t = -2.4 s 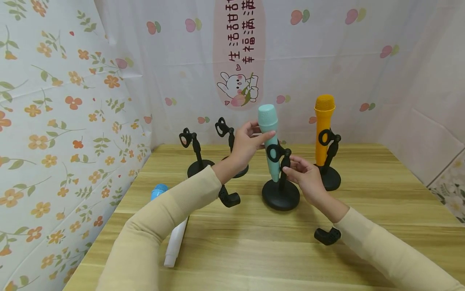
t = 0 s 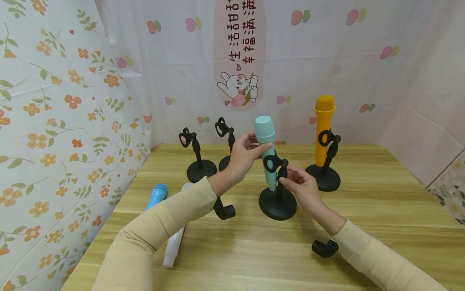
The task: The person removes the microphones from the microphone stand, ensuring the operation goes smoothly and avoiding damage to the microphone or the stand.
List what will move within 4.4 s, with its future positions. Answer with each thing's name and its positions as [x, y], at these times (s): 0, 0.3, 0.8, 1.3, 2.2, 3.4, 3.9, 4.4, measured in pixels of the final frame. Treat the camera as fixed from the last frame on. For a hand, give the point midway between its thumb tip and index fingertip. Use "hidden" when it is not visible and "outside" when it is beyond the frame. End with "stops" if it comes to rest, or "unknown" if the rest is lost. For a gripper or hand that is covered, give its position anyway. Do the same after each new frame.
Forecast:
mint green microphone: [268, 152] [268, 152] [268, 152] [268, 152] [268, 152] [266, 148] [264, 145] [263, 143]
left hand: [270, 139] [270, 139] [270, 139] [270, 140] [270, 140] [266, 132] [264, 129] [263, 128]

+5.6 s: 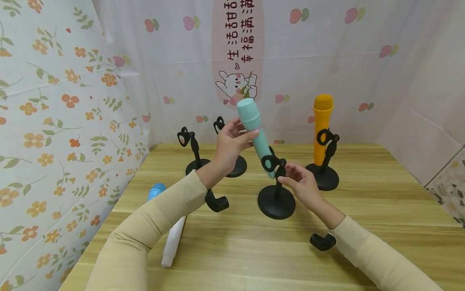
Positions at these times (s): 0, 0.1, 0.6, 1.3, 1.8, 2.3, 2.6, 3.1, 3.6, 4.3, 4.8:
mint green microphone: [259, 140] [259, 140] [257, 139] [255, 139] [253, 139] [251, 139] [251, 138] [249, 139] [247, 139] [242, 139] [235, 144]
left hand: [255, 123] [255, 123] [253, 123] [250, 123] [247, 123] [245, 123] [245, 123] [242, 124] [239, 125] [233, 126] [229, 128]

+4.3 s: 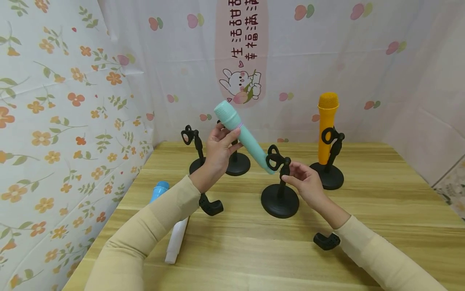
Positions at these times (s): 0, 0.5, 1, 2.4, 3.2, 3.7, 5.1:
mint green microphone: [246, 137] [239, 142] [240, 151] [237, 183] [233, 197] [229, 203] [224, 218]
black microphone stand: [283, 184] [282, 184] [282, 183] [283, 172] [277, 156] [275, 150] [270, 145]
left hand: [236, 124] [233, 127] [236, 132] [240, 158] [235, 171] [232, 178] [229, 194]
right hand: [288, 172] [288, 172] [288, 171] [288, 158] [282, 142] [279, 135] [272, 131]

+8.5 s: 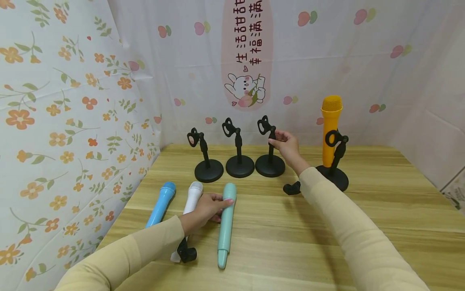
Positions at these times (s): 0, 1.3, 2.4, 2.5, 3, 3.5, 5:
mint green microphone: [226, 225] [225, 192] stops
left hand: [232, 202] [227, 198] [239, 173] [242, 168] [259, 153] [281, 146] [330, 122]
right hand: [274, 136] [278, 138] [292, 151] [294, 153] [306, 157] [326, 160] [348, 150]

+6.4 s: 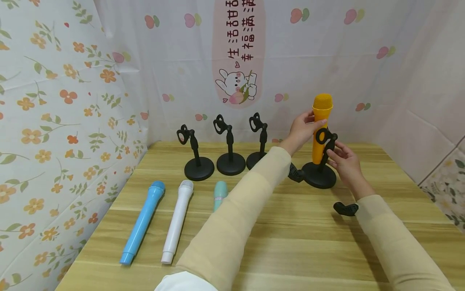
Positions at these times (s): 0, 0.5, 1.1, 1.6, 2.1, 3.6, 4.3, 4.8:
orange microphone: [320, 129] [321, 128] [320, 128] [319, 127] [312, 129] [306, 145] [305, 150] [304, 153]
black microphone stand: [324, 158] [324, 159] [324, 159] [324, 160] [318, 163] [313, 179] [312, 184] [311, 186]
left hand: [325, 114] [325, 115] [325, 113] [324, 112] [316, 114] [311, 131] [310, 137] [309, 140]
right hand: [334, 145] [334, 145] [333, 145] [333, 145] [326, 149] [321, 167] [320, 172] [319, 174]

